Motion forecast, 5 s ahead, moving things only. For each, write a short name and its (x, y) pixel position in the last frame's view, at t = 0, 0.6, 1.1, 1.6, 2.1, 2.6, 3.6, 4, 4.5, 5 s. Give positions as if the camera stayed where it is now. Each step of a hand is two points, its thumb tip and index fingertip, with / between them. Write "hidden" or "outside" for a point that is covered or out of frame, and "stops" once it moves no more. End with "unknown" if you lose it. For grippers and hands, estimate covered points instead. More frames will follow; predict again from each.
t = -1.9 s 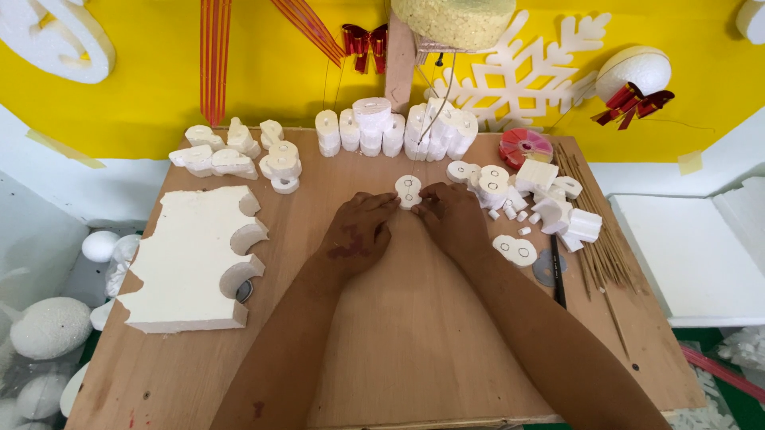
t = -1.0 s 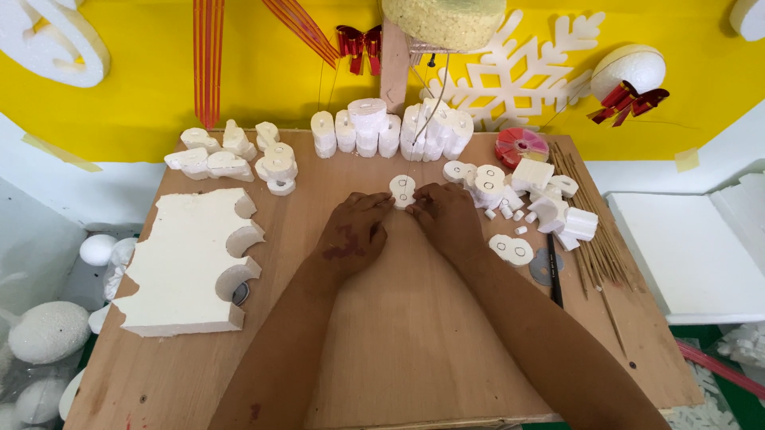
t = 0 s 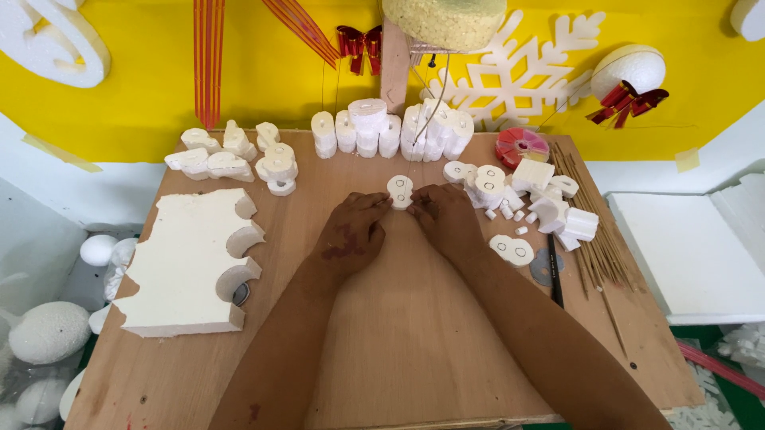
left hand: (377, 223)/(392, 203) (375, 221)/(390, 206) (374, 221)/(389, 208) (376, 221)/(390, 207) (374, 221)/(391, 206) (374, 223)/(393, 208) (373, 226)/(396, 206) (372, 226)/(396, 206) (371, 206)/(380, 183) (386, 213)/(392, 178)
right hand: (416, 206)/(414, 197) (415, 207)/(415, 200) (412, 211)/(415, 200) (410, 211)/(416, 198) (411, 210)/(417, 197) (411, 212)/(419, 200) (412, 211)/(421, 198) (413, 212)/(421, 198) (407, 220)/(425, 169) (412, 216)/(424, 166)

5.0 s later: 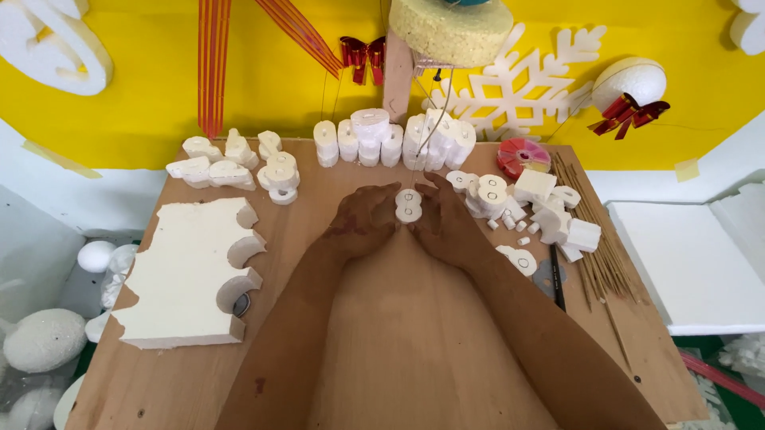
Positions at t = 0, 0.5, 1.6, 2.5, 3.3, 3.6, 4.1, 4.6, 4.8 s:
white foam number 8: (409, 204) (408, 204) (408, 211) (409, 249) (400, 243) (401, 244) (398, 237) stops
left hand: (387, 223)/(393, 188) (394, 217)/(397, 189) (396, 221)/(396, 194) (397, 264)/(398, 236) (401, 252)/(405, 236) (401, 251)/(402, 237) (401, 246)/(397, 229) stops
right hand: (413, 227)/(426, 176) (414, 226)/(427, 177) (412, 232)/(430, 183) (422, 269)/(425, 220) (412, 262)/(411, 225) (414, 263)/(413, 220) (417, 248)/(413, 233) (413, 252)/(415, 247) (428, 241)/(430, 235)

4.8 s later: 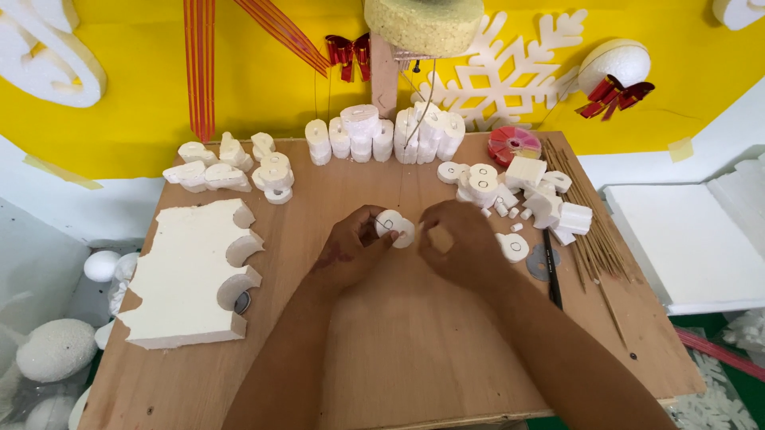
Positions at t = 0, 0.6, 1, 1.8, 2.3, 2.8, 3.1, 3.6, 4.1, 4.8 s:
white foam number 8: (396, 228) (411, 243) (410, 240) (407, 240) (404, 237) (406, 254) (399, 261) (293, 188) (256, 177) (276, 150)
left hand: (395, 238)/(391, 220) (404, 249)/(411, 224) (405, 245)/(410, 222) (403, 242)/(402, 212) (397, 242)/(393, 209) (400, 255)/(398, 207) (371, 230)/(386, 233) (371, 263)/(382, 257) (407, 279)/(423, 278) (386, 263)/(392, 252)
right hand: (419, 230)/(421, 224) (448, 235)/(438, 215) (415, 249)/(412, 236) (422, 236)/(415, 228) (506, 202)/(501, 192) (427, 266)/(404, 220) (403, 281)/(399, 236) (297, 207)/(304, 176) (259, 188)/(269, 158) (313, 272)/(300, 263)

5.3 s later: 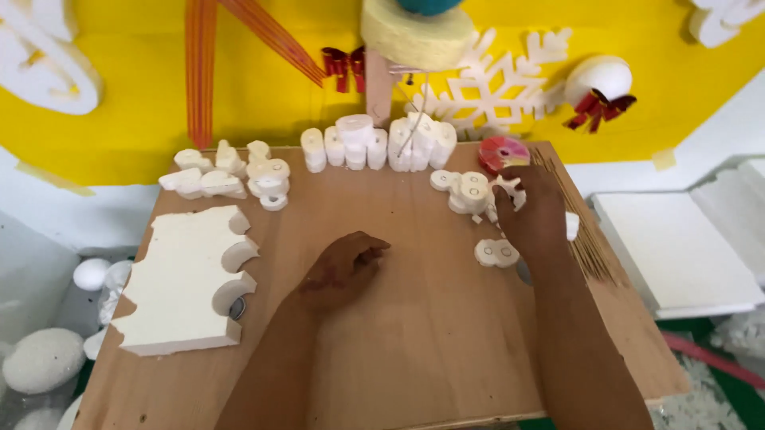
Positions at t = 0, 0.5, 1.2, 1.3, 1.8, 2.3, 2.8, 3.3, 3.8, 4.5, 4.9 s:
white foam number 8: (473, 188) (494, 184) (419, 239) (418, 238) (415, 237) (417, 226) (416, 223) stops
left hand: (376, 264)/(388, 246) (398, 257)/(409, 243) (397, 258)/(407, 238) (396, 258)/(405, 235) (393, 252)/(402, 233) (396, 254)/(403, 238) (395, 256)/(405, 239) (395, 257)/(405, 239) (395, 257)/(405, 236) stops
right hand: (498, 190)/(502, 175) (496, 202)/(500, 174) (439, 252)/(438, 194) (440, 263)/(432, 206) (422, 261)/(418, 223) (423, 249)/(420, 225) (425, 244)/(422, 222) stops

